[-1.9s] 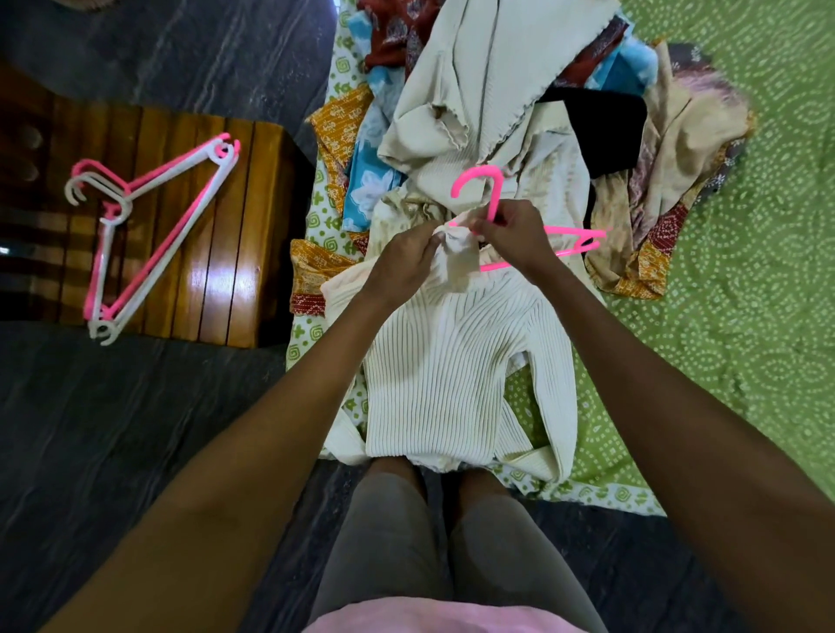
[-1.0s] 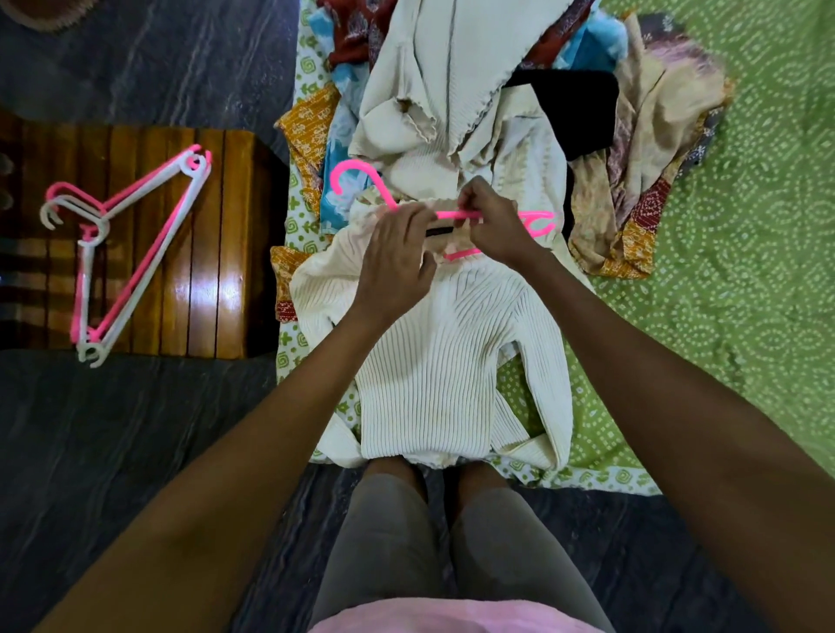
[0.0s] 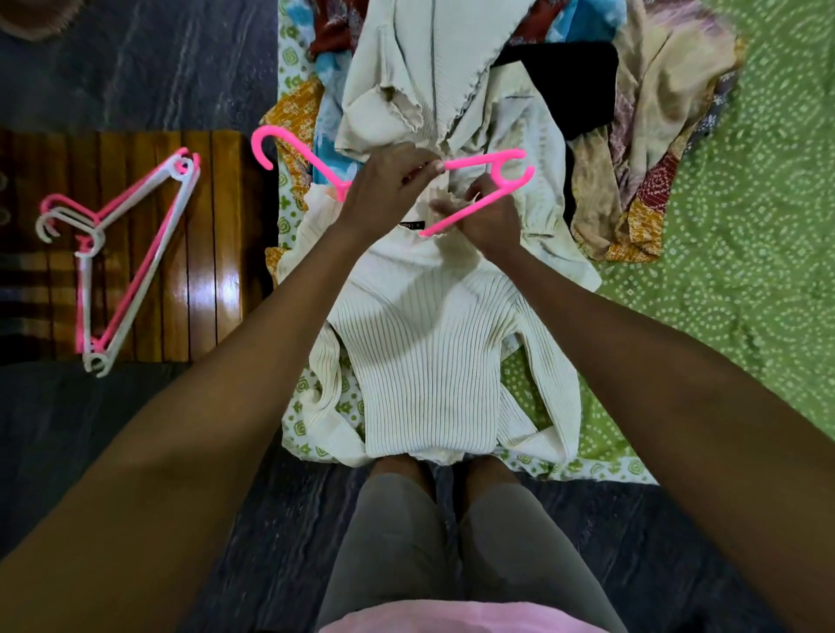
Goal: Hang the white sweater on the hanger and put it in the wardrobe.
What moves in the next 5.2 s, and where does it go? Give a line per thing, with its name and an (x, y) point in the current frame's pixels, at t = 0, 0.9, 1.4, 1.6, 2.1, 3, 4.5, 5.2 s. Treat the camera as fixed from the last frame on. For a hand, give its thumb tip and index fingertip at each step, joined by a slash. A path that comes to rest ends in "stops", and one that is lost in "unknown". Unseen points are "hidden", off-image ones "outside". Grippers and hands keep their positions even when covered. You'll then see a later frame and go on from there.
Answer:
pink plastic hanger: (359, 211) (396, 238) (418, 219) (419, 219) (426, 217) (428, 232) hidden hidden
left hand: (439, 159)/(435, 172) (469, 220)/(462, 224) (374, 237)/(378, 218) (352, 243)/(340, 231) (318, 239)/(313, 242) (342, 257)/(339, 239) unknown
right hand: (432, 206)/(459, 203) (534, 171)/(525, 155) (505, 247)/(509, 226) (496, 234)/(499, 214) (530, 219)/(532, 239) (414, 206)/(418, 210) unknown

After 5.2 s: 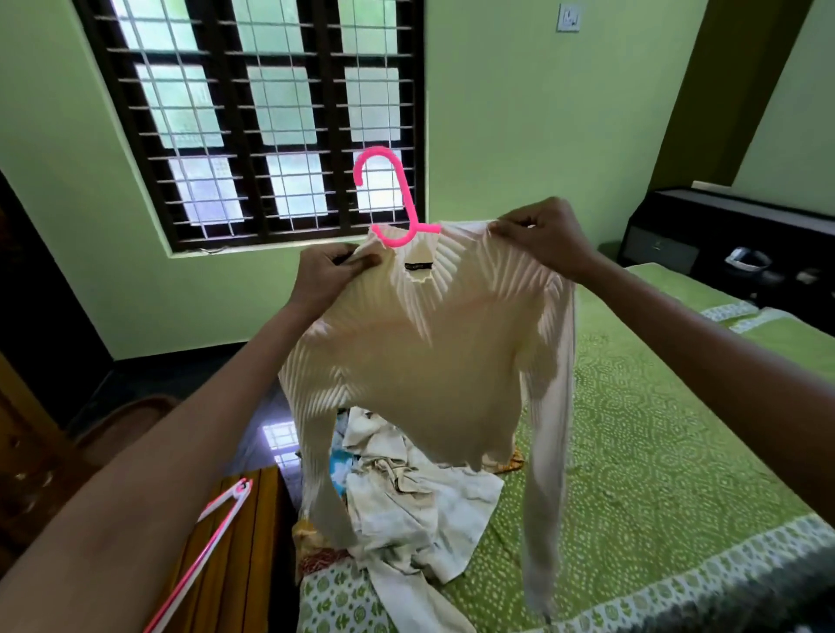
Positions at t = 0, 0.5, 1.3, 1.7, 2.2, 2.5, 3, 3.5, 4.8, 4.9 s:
white ribbed sweater: (431, 350) (411, 346) (431, 332) (454, 364) (575, 383) (704, 393) outside outside outside hidden
pink plastic hanger: (416, 240) (422, 237) (433, 224) (487, 257) (628, 270) (778, 283) outside outside hidden hidden
left hand: (379, 256)/(363, 268) (374, 244)/(369, 229) (353, 233)/(360, 238) (400, 258)/(401, 274) (521, 276)/(515, 271) (648, 279)/(639, 276) outside/(832, 284) outside outside unknown
right hand: (495, 228)/(495, 221) (513, 229)/(516, 227) (516, 234)/(519, 224) (568, 287)/(576, 287) (720, 308)/(730, 309) outside outside outside unknown

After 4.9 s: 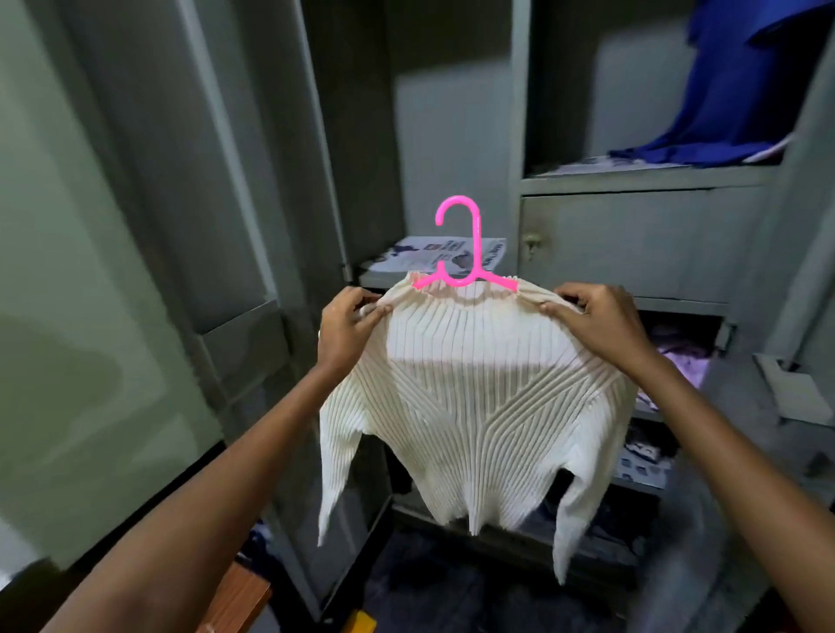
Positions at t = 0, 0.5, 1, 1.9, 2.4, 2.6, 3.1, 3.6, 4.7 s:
white ribbed sweater: (472, 398) (562, 350) (608, 300) (651, 127) (672, 60) (695, 21) outside outside outside
pink plastic hanger: (474, 285) (571, 217) (598, 149) outside outside outside outside outside outside
left hand: (386, 307)/(378, 304) (498, 238)/(492, 241) (574, 181)/(571, 182) (578, 58)/(573, 19) outside outside outside outside outside
right hand: (543, 305)/(547, 306) (648, 256)/(645, 246) (711, 181)/(720, 168) outside outside outside outside outside outside

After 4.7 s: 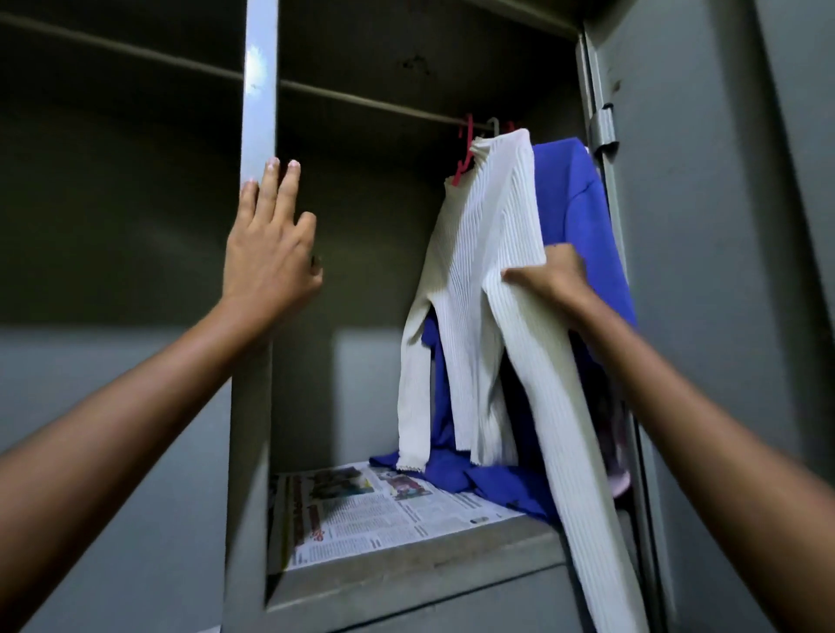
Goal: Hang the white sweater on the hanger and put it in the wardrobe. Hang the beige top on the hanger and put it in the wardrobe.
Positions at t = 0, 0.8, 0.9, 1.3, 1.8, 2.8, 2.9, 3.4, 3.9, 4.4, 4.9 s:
white ribbed sweater: (483, 307) (480, 295) (476, 297) (477, 288) (475, 317) hidden hidden hidden hidden hidden hidden
left hand: (310, 255)/(291, 234) (345, 325)/(318, 318) (345, 325)/(318, 317) (343, 333)/(317, 320) (462, 556)/(456, 517) unknown
right hand: (505, 264)/(524, 262) (498, 430)/(496, 432) (546, 474)/(550, 472) (542, 488)/(567, 498) (564, 582)/(580, 579) unknown

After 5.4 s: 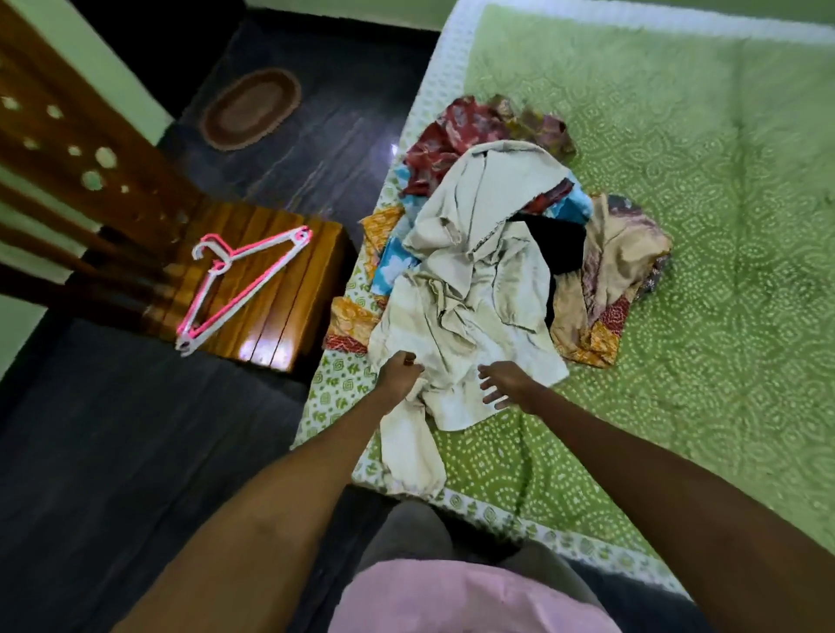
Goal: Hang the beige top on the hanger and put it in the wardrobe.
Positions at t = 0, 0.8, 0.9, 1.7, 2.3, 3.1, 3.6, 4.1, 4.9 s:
beige striped top: (459, 337) (454, 332) (455, 326) (467, 336) (526, 396) (537, 316) (524, 275) (535, 278) (486, 443)
left hand: (422, 365)/(412, 360) (430, 365)/(418, 355) (396, 337)/(390, 331) (460, 376)/(471, 365) (533, 342)/(546, 352) (436, 259)/(432, 253) (432, 160)/(439, 182) (385, 186)/(380, 146) (301, 342)/(318, 350)
right hand: (480, 369)/(482, 383) (415, 341)/(412, 341) (425, 327)/(419, 325) (467, 336)/(465, 326) (540, 382)/(522, 373) (655, 262)/(661, 258) (653, 214)/(661, 232) (734, 159)/(744, 213) (689, 397)/(682, 438)

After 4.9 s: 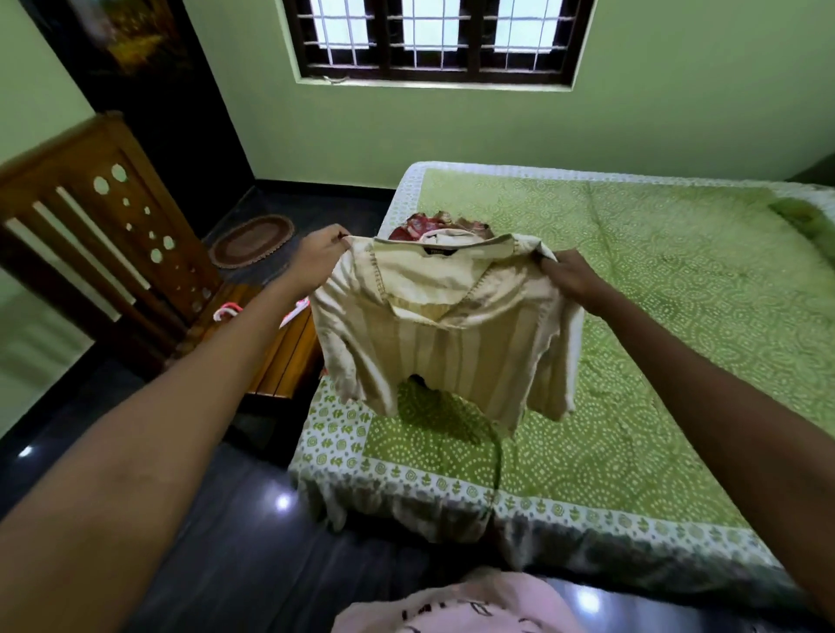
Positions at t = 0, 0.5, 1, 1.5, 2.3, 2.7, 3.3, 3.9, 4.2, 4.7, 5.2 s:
beige striped top: (446, 326) (423, 417) (427, 411) (426, 413) (416, 405) (416, 405) (416, 405) (416, 405) (416, 405) (428, 413) (426, 412)
white plastic hanger: (290, 313) (290, 313) (290, 313) (290, 313) (290, 313) (238, 321) (242, 304) (397, 335) (443, 355) (478, 358) (475, 361)
left hand: (347, 241)/(354, 247) (345, 296)/(347, 303) (370, 314)/(368, 318) (380, 309)/(375, 307) (228, 349)/(228, 347) (217, 352)/(210, 351) (218, 327)/(217, 329) (358, 340)/(360, 343) (406, 345)/(406, 349) (412, 325)/(408, 319) (397, 339)/(397, 330)
right hand: (532, 257)/(537, 282) (495, 312)/(510, 325) (487, 318)/(494, 326) (458, 320)/(468, 319) (275, 330)/(278, 331) (253, 337)/(256, 343) (263, 329)/(267, 323) (434, 334)/(481, 334) (447, 355)/(461, 345) (491, 345)/(484, 351) (487, 341)/(482, 354)

